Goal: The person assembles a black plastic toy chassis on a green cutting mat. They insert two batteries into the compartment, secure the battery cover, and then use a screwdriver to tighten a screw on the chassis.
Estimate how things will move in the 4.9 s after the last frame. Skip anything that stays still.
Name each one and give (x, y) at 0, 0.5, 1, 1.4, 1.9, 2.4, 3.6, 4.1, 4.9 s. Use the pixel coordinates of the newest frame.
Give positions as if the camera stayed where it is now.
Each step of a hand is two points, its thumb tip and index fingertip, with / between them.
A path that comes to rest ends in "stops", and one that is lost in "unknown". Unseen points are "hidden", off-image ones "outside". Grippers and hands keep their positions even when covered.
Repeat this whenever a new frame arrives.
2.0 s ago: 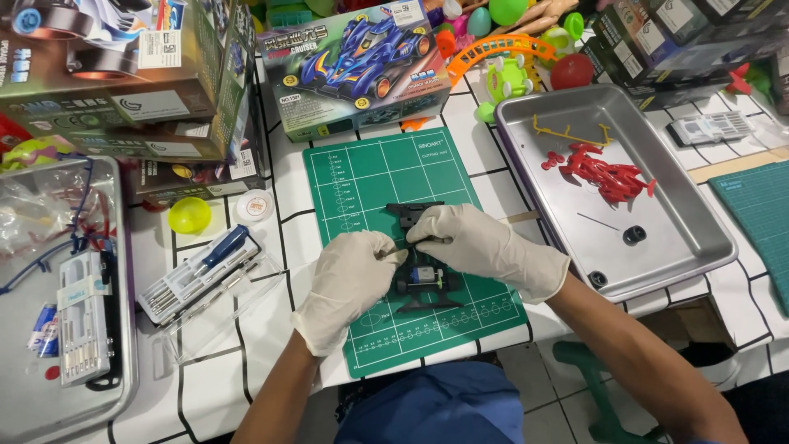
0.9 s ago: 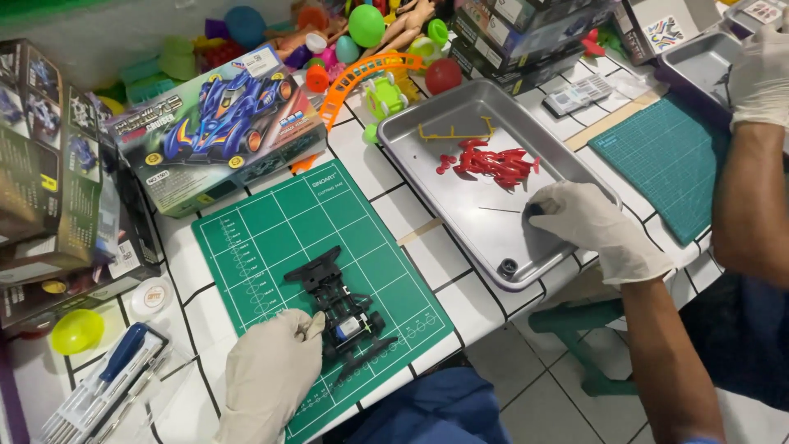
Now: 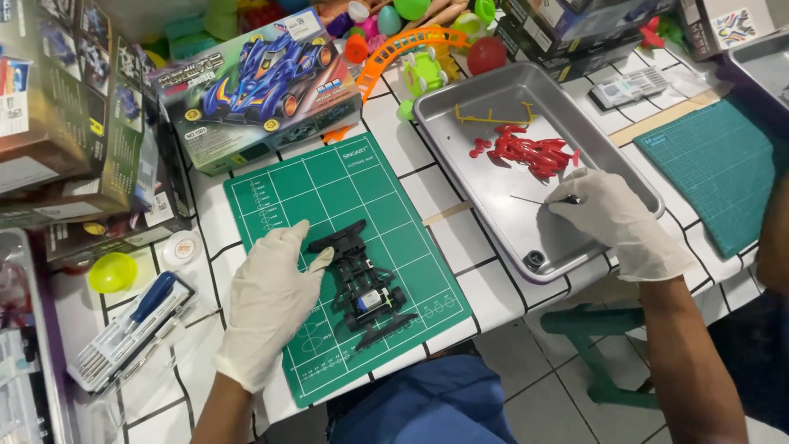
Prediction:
thin metal axle: (529, 200) (594, 164) (599, 187) (511, 243) (468, 288) (455, 284) (428, 303) (424, 301) (413, 300)
small black wheel: (571, 200) (571, 200) (562, 185) (478, 223) (429, 265) (420, 266) (415, 287) (411, 285) (403, 284)
left hand: (328, 249)/(304, 221) (516, 241)/(501, 239) (566, 195)/(573, 189) (486, 220)/(489, 210) (434, 271)/(429, 261) (424, 273)/(415, 268) (416, 297)/(403, 295) (415, 297)/(405, 290) (408, 295)/(400, 273)
right hand: (556, 205)/(548, 204) (601, 175)/(616, 167) (615, 206)/(614, 191) (549, 251)/(542, 261) (506, 288)/(499, 295) (488, 294)/(493, 298) (437, 313)/(439, 302) (437, 316)/(439, 306) (427, 317)/(424, 299)

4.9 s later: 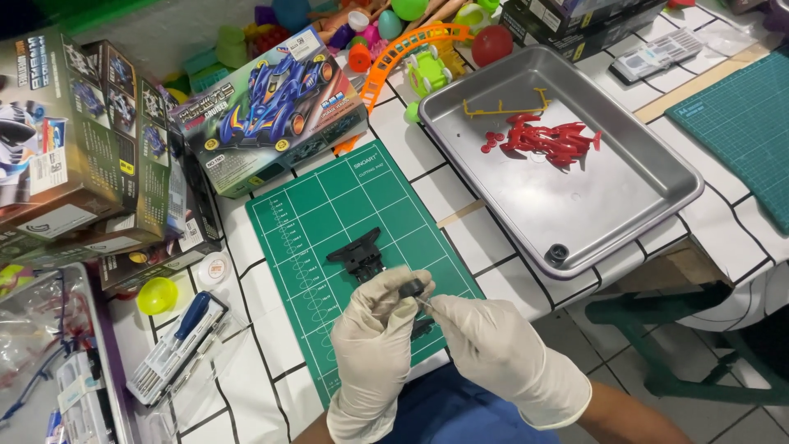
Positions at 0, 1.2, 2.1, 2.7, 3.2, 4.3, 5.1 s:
black toy car chassis: (371, 271) (371, 271) (371, 271) (371, 271) (370, 282) (361, 280) (359, 282)
thin metal axle: (424, 303) (433, 315) (427, 309) (406, 327) (312, 292) (310, 294) (320, 294)
small black wheel: (411, 289) (419, 310) (410, 306) (372, 334) (293, 309) (291, 319) (304, 308)
left hand: (416, 299)/(408, 276) (411, 319)/(417, 293) (411, 329)/(399, 291) (383, 346)/(369, 313) (304, 315)/(292, 293) (306, 323)/(283, 303) (317, 314)/(300, 296)
right hand: (441, 319)/(435, 301) (449, 317)/(449, 335) (447, 320)/(425, 304) (423, 339)/(404, 318) (347, 312)/(391, 275) (349, 285)/(370, 252) (349, 296)/(363, 262)

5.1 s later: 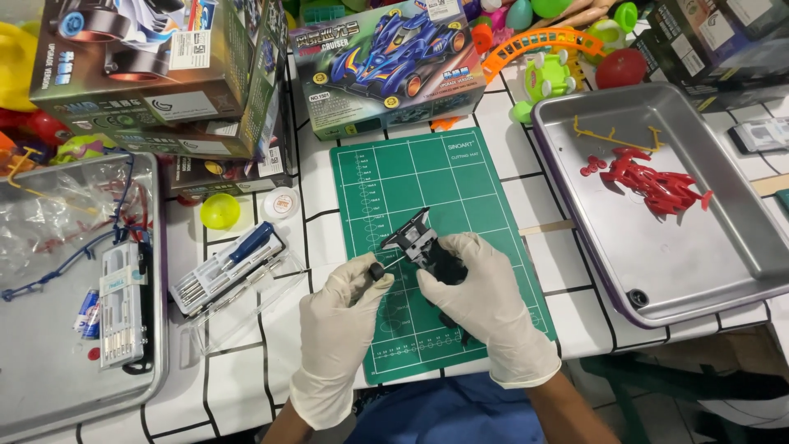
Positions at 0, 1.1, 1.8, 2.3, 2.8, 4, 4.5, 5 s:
black toy car chassis: (438, 264) (422, 268) (419, 271) (428, 270) (419, 279) (392, 306) (416, 290) (447, 279)
left hand: (389, 282)/(372, 258) (388, 279)/(376, 270) (388, 261)/(394, 261) (387, 250)/(388, 250) (386, 256)/(400, 267) (358, 280)/(379, 270) (388, 275)/(393, 278) (405, 278)/(413, 280)
right hand: (420, 274)/(439, 245) (410, 285)/(435, 250) (434, 260)/(435, 241) (435, 265)/(431, 244) (419, 289)/(418, 270) (399, 315)/(420, 287) (414, 292)/(437, 295) (435, 249)/(477, 270)

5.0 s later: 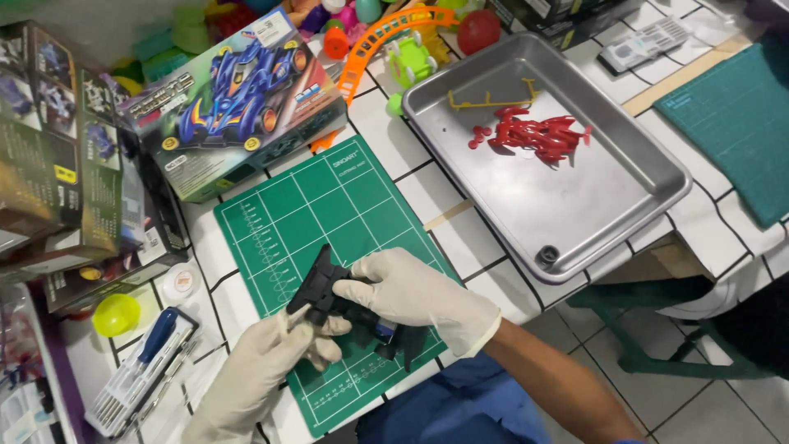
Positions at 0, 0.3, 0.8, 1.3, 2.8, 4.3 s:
black toy car chassis: (357, 308) (357, 304) (364, 324) (360, 308) (358, 328) (357, 325)
small black wheel: (547, 257) (547, 257) (547, 257) hidden (340, 276) (341, 283)
left hand: (312, 325)/(332, 317) (329, 307)/(342, 308) (351, 346)/(347, 278) (354, 352)/(323, 279) (368, 360)/(330, 292) (365, 351)/(343, 294)
right hand: (337, 283)/(383, 289) (343, 278)/(384, 292) (347, 310)/(385, 314) (448, 231)/(444, 207) (348, 283)/(334, 271) (350, 290)/(339, 279)

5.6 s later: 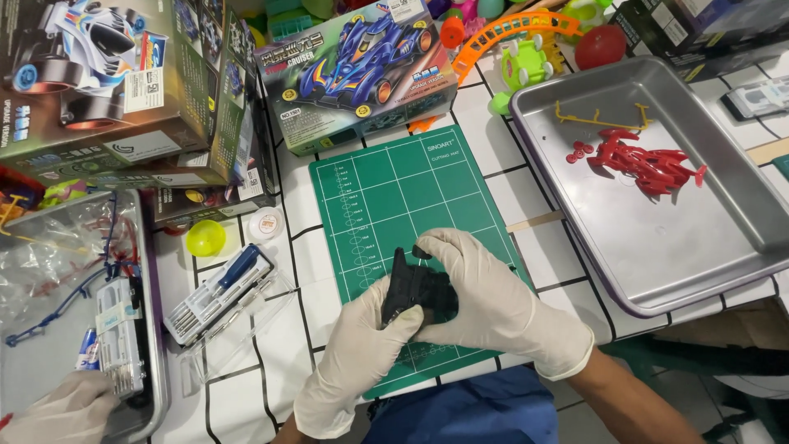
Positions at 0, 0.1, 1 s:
left hand: (421, 307)/(424, 280) (419, 306)/(426, 280) (408, 296)/(417, 294)
right hand: (416, 330)/(418, 245) (415, 318)/(419, 246) (418, 311)/(415, 249)

